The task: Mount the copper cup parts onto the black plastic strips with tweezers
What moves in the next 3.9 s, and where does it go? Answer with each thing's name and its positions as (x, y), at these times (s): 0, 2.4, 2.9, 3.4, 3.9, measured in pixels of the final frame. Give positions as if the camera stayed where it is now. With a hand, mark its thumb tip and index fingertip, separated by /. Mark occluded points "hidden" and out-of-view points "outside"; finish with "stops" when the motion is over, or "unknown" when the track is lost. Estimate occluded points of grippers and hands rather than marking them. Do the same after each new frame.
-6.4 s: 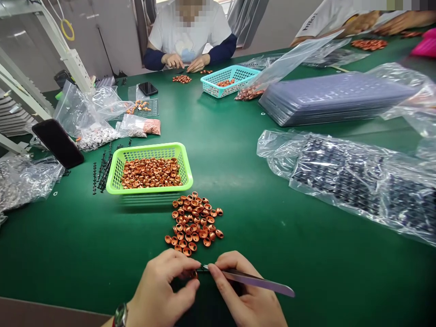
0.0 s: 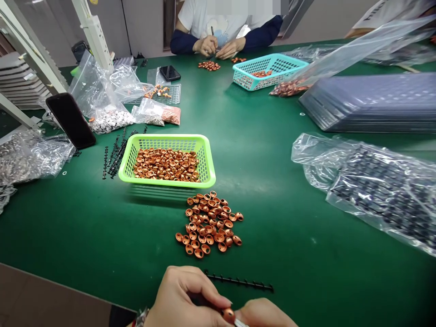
metal tweezers: hidden hidden (286, 296) (268, 291) (268, 291)
left hand: outside/(232, 314) (200, 261)/(211, 282) (154, 175)/(167, 169) (180, 247)/(196, 250) (199, 275)/(209, 278)

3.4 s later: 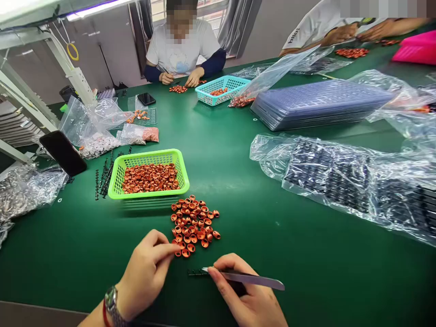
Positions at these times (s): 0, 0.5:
left hand: (171, 253)/(185, 253) (192, 278)/(201, 278)

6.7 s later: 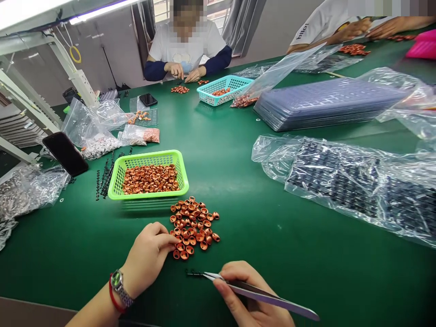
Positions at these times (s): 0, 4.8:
copper cup part: (174, 241) (213, 302)
left hand: (170, 244)/(181, 247) outside/(214, 299)

